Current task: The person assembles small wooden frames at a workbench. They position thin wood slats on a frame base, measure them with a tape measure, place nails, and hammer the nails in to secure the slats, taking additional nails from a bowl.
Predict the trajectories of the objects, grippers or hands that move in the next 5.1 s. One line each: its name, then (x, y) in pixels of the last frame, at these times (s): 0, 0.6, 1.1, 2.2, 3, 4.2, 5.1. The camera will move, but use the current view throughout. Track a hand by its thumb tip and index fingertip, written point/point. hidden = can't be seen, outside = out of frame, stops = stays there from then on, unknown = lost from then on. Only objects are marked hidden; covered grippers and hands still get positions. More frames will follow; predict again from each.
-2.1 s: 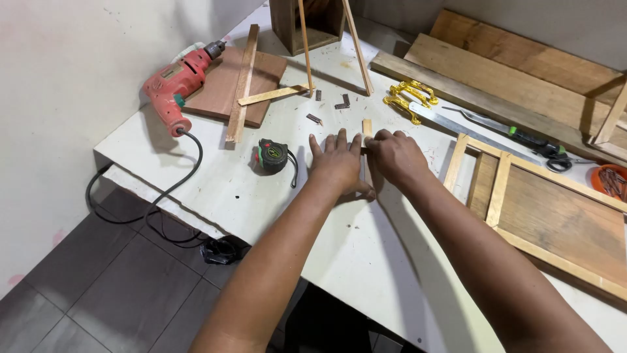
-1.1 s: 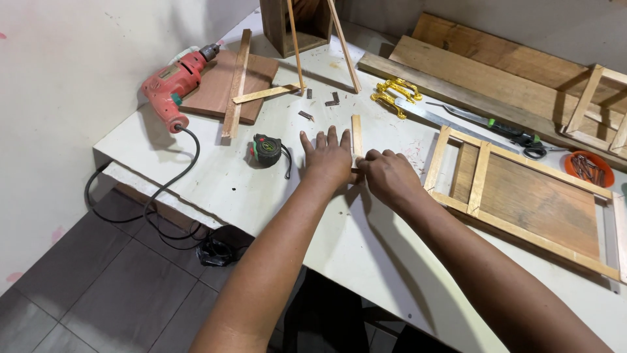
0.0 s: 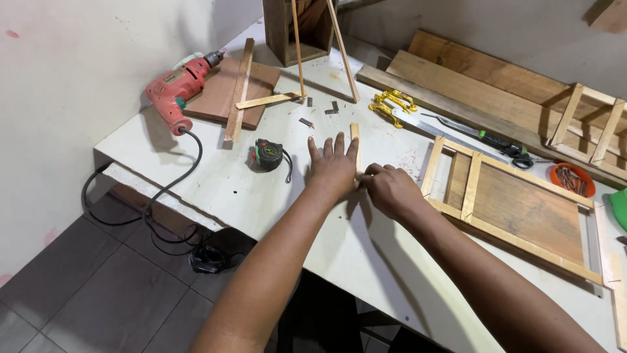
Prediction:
folded brown sandpaper: (361, 179) (363, 126) hidden hidden (359, 184) (369, 202) (364, 207)
left hand: (359, 182)/(354, 137) (366, 155)/(362, 121) (361, 145)/(364, 131) (355, 155)/(358, 134) (354, 206)/(354, 173) (361, 166)/(356, 161) (360, 198)/(354, 190)
right hand: (366, 184)/(360, 185) (370, 140)/(368, 143) (372, 166)/(372, 166) (370, 148)/(363, 144) (369, 192)/(357, 185) (377, 164)/(366, 148) (375, 212)/(374, 202)

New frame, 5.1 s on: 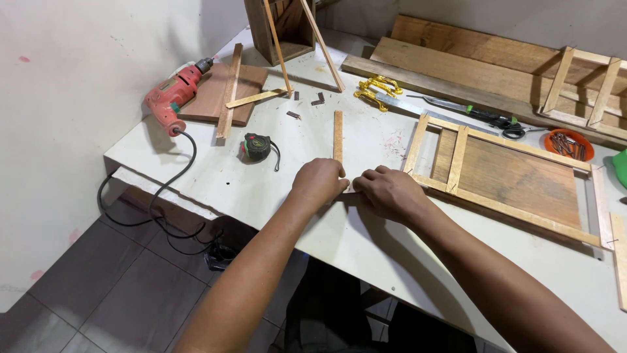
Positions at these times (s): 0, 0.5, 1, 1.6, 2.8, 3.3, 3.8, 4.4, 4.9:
folded brown sandpaper: (353, 194) (345, 159) (345, 148) (344, 166) (346, 169) (338, 125) (344, 163) (342, 138) (343, 157)
left hand: (346, 184)/(340, 179) (341, 166)/(342, 141) (348, 185)/(335, 126) (340, 174)/(334, 122) (342, 174)/(333, 124) (348, 183)/(332, 122) (343, 174)/(330, 121) (348, 186)/(332, 124) (343, 177)/(330, 121)
right hand: (360, 196)/(360, 187) (350, 165)/(348, 148) (351, 146)/(347, 140) (344, 169)/(337, 161) (350, 169)/(345, 168) (347, 133)/(341, 128) (345, 167)/(338, 160) (347, 143)/(341, 132) (347, 161)/(342, 149)

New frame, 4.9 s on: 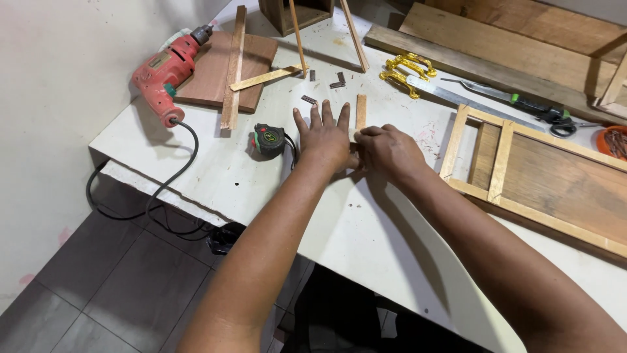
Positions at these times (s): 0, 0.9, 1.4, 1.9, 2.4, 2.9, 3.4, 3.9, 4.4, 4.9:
short thin wooden slat: (361, 129) (363, 139) (360, 134) (359, 136) (358, 134) (360, 139) (358, 137) (362, 124) (370, 105) (455, 107)
folded brown sandpaper: (357, 145) (358, 116) (359, 159) (354, 104) (358, 165) (358, 183) (358, 178) (380, 186) stops
left hand: (357, 169)/(344, 103) (365, 179)/(348, 107) (356, 170)/(349, 113) (364, 177)/(352, 108) (350, 183)/(357, 129) (352, 187)/(361, 152) (357, 155)/(350, 142) (359, 143)/(353, 127) (373, 132)/(373, 120) (435, 128)/(434, 120)
right hand: (362, 152)/(356, 136) (369, 124)/(363, 115) (363, 165)/(360, 155) (366, 118)/(364, 112) (357, 182)/(351, 165) (372, 191)/(360, 175) (372, 163)/(367, 148) (364, 141)/(358, 127) (378, 128)/(373, 129) (443, 133)/(446, 118)

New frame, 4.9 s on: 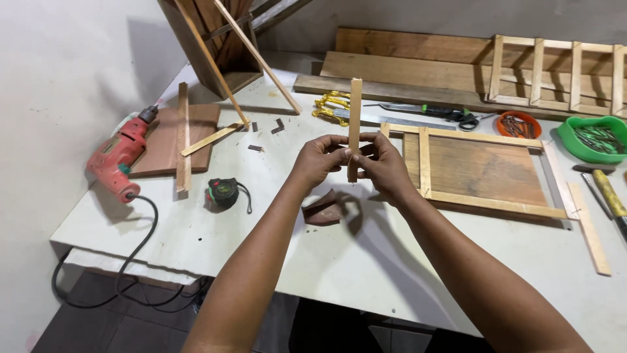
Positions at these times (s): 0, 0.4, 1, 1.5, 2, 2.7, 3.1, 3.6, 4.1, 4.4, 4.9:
short thin wooden slat: (355, 130) (414, 131) (508, 142) (499, 147) (467, 168) (465, 174) (465, 175) (459, 173) stops
left hand: (349, 150)/(349, 144) (406, 149)/(405, 150) (499, 159)/(495, 147) (494, 160)/(487, 138) (467, 175)/(462, 162) (463, 181)/(458, 172) (464, 179)/(456, 169) (419, 160)/(414, 147) (260, 171)/(255, 157) (201, 194)/(196, 180) (201, 191)/(193, 173)
right hand: (354, 152)/(355, 141) (421, 147)/(415, 148) (510, 159)/(504, 153) (499, 164)/(499, 150) (467, 179)/(465, 165) (466, 185)/(468, 173) (467, 184)/(470, 172) (424, 165)/(422, 147) (271, 178)/(262, 158) (212, 201)/(201, 169) (214, 199)/(206, 170)

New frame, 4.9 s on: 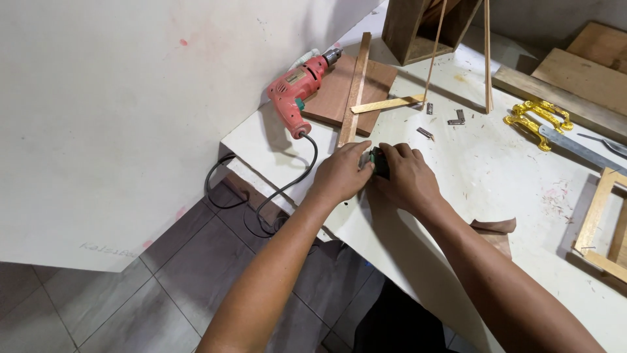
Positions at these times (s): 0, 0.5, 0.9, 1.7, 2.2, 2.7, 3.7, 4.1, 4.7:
black and green tape measure: (376, 162) (418, 158) (516, 174) outside outside outside outside outside outside
left hand: (371, 165)/(368, 142) (405, 151)/(410, 144) (512, 166)/(512, 161) outside outside outside outside outside outside
right hand: (377, 178)/(382, 145) (418, 173)/(428, 139) (518, 185)/(538, 159) outside outside outside outside outside outside

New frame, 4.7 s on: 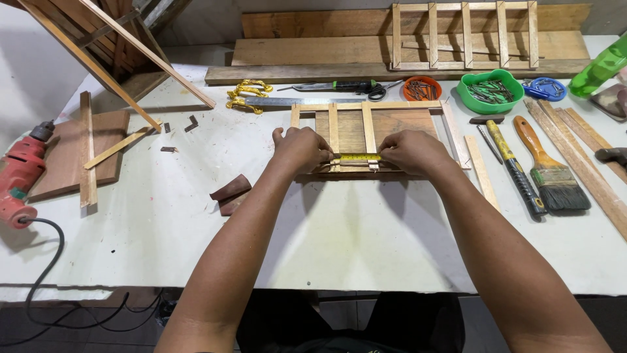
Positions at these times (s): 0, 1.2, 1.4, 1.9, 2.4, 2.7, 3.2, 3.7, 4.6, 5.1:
black and green tape measure: (388, 155) (307, 127) (349, 123) (474, 135) (467, 154) (445, 167) (430, 185) (429, 163) (180, 152) (202, 155)
left hand: (332, 157)/(329, 158) (305, 119)/(305, 127) (343, 117)/(343, 123) (450, 104)/(443, 112) (440, 98)/(431, 102) (411, 104)/(404, 105) (400, 108)/(395, 111) (407, 101)/(401, 105) (194, 158)/(193, 147) (214, 141)/(211, 124)
right hand: (384, 156)/(383, 154) (304, 115)/(313, 112) (345, 103)/(353, 105) (462, 122)/(454, 128) (463, 131)/(463, 125) (439, 145)/(429, 148) (417, 166)/(414, 174) (413, 147)/(416, 148) (202, 169)/(189, 143) (228, 160)/(211, 136)

